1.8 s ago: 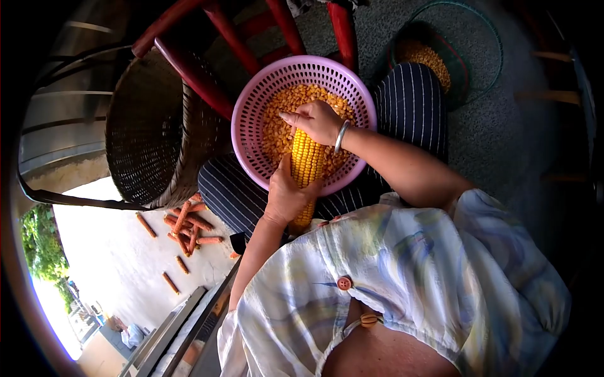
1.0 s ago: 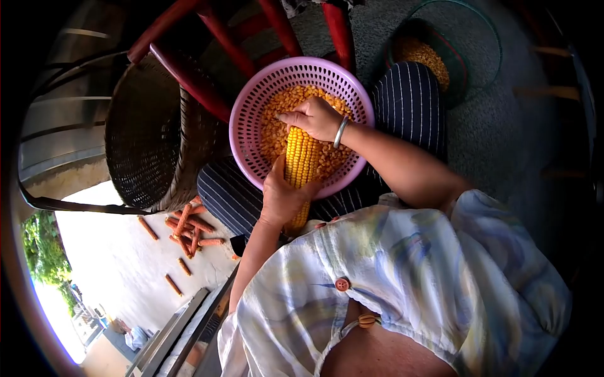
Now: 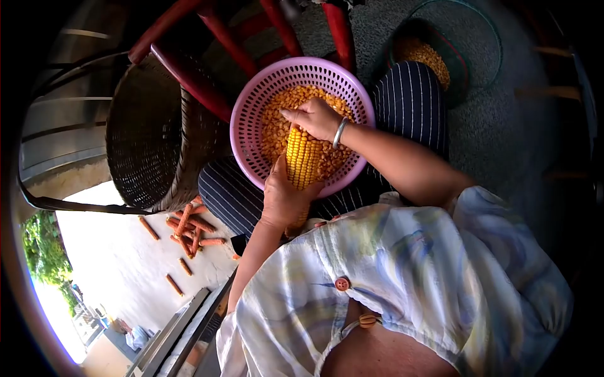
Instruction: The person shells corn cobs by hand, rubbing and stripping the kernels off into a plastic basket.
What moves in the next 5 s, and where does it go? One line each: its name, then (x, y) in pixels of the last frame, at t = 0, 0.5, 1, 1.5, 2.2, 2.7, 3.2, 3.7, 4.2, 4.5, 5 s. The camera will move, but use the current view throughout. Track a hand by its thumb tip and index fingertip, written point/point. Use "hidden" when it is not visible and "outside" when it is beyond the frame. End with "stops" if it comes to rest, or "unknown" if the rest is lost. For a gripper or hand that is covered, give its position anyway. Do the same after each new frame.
left hand: (319, 184)/(292, 155) (322, 184)/(304, 163) (317, 184)/(288, 155) (317, 184)/(288, 156) (319, 185)/(295, 159) (317, 191)/(303, 164) (317, 184)/(305, 162) (318, 184)/(305, 161) (317, 183)/(290, 158) (314, 182)/(286, 153) (316, 176)/(300, 157)
right hand: (282, 115)/(294, 129) (282, 119)/(288, 125) (280, 112)/(300, 133) (279, 125)/(303, 133) (279, 122)/(298, 131) (285, 109)/(292, 129) (281, 111)/(300, 131) (284, 109)/(298, 126) (282, 118)/(292, 132) (278, 127)/(296, 133) (277, 130)/(292, 127)

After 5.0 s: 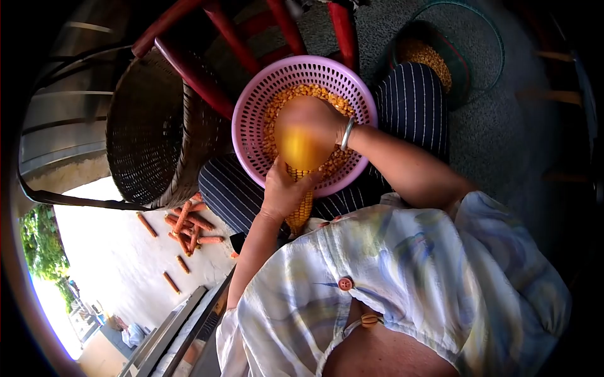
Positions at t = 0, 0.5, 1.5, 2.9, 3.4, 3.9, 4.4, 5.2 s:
left hand: (318, 174)/(302, 156) (320, 175)/(294, 155) (319, 174)/(289, 149) (323, 176)/(305, 155) (324, 179)/(295, 154) (321, 177)/(288, 151) (311, 182)/(304, 161) (319, 174)/(310, 162)
right hand: (280, 128)/(295, 126) (280, 119)/(295, 130) (281, 117)/(296, 125) (284, 119)/(298, 123) (287, 121)/(307, 126) (284, 130)/(305, 130) (286, 115)/(295, 127) (286, 112)/(296, 124)

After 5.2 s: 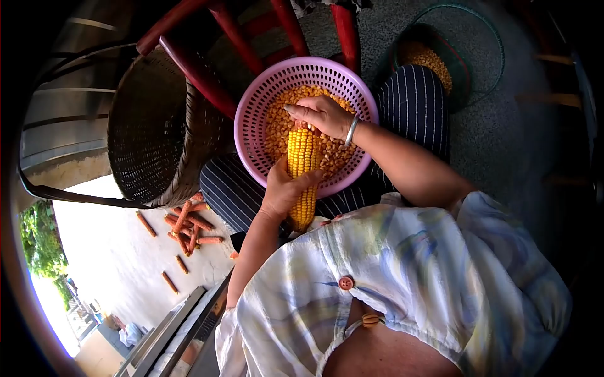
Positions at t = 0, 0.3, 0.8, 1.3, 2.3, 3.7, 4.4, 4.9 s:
left hand: (321, 174)/(312, 162) (324, 177)/(313, 163) (326, 176)/(302, 158) (324, 176)/(296, 150) (326, 176)/(297, 152) (323, 176)/(289, 150) (305, 167)/(310, 155) (304, 166)/(318, 163)
right hand: (289, 112)/(298, 124) (291, 112)/(301, 122) (288, 119)/(303, 128) (292, 115)/(304, 122) (289, 126)/(305, 129) (289, 116)/(303, 124) (294, 99)/(303, 117) (291, 101)/(305, 119)

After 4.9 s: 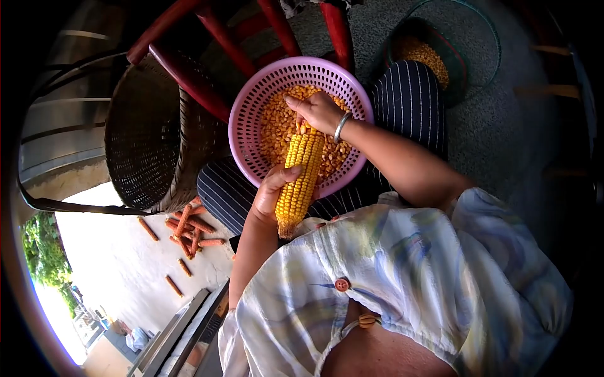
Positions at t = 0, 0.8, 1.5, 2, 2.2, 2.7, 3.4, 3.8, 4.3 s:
left hand: (297, 170)/(312, 166) (317, 174)/(310, 161) (319, 172)/(306, 161) (321, 173)/(299, 160) (319, 174)/(292, 159) (307, 173)/(312, 159) (319, 172)/(309, 159) stops
right hand: (283, 104)/(298, 120) (277, 116)/(293, 125) (278, 105)/(296, 111) (282, 101)/(296, 113) (276, 118)/(295, 121) (284, 96)/(293, 107) (275, 111)/(295, 121) (283, 98)/(293, 114) (281, 105)/(295, 115)

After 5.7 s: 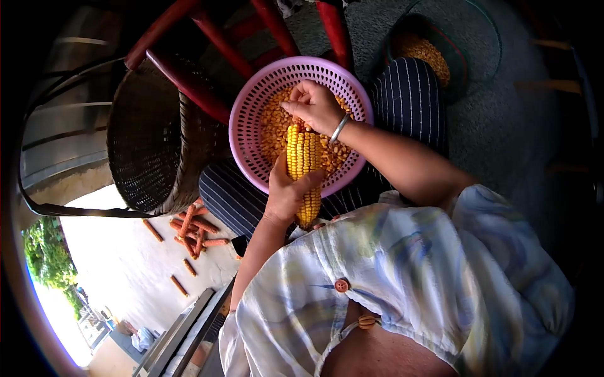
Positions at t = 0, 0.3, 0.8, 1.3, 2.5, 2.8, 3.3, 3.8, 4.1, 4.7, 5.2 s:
left hand: (319, 171)/(309, 157) (319, 171)/(310, 162) (321, 170)/(304, 157) (322, 171)/(303, 157) (324, 170)/(308, 161) (326, 173)/(305, 162) (323, 173)/(292, 157) (328, 172)/(299, 160) (329, 170)/(303, 159) (320, 168)/(319, 156) (325, 172)/(320, 162)
right hand: (283, 105)/(292, 101) (284, 98)/(290, 105) (284, 98)/(298, 110) (286, 96)/(299, 111) (288, 88)/(296, 107) (286, 103)/(297, 116) (287, 112)/(297, 110) (282, 110)/(300, 110) (286, 97)/(305, 107) (295, 84)/(303, 101) (294, 85)/(301, 104)

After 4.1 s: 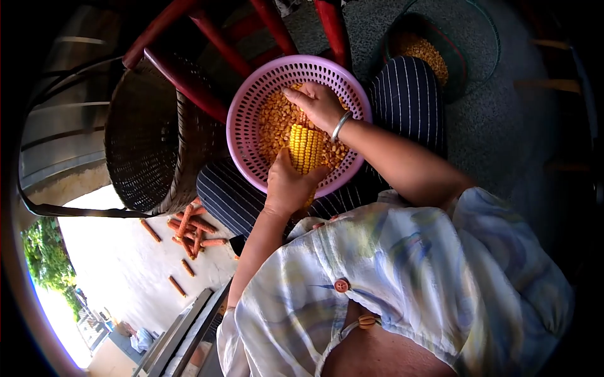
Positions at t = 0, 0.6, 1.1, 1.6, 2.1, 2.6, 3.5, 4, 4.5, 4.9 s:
left hand: (327, 169)/(301, 158) (319, 167)/(318, 155) (324, 171)/(319, 161) (324, 167)/(304, 156) (328, 169)/(316, 159) (327, 168)/(298, 160) (326, 180)/(324, 168) (333, 181)/(323, 164) (330, 174)/(318, 159) (326, 170)/(316, 155)
right hand: (284, 96)/(303, 106) (294, 83)/(302, 100) (292, 83)/(300, 103) (286, 100)/(293, 106) (283, 93)/(293, 104) (284, 102)/(296, 102) (293, 84)/(298, 94) (287, 92)/(300, 101) (283, 100)/(293, 96) (287, 89)/(295, 92)

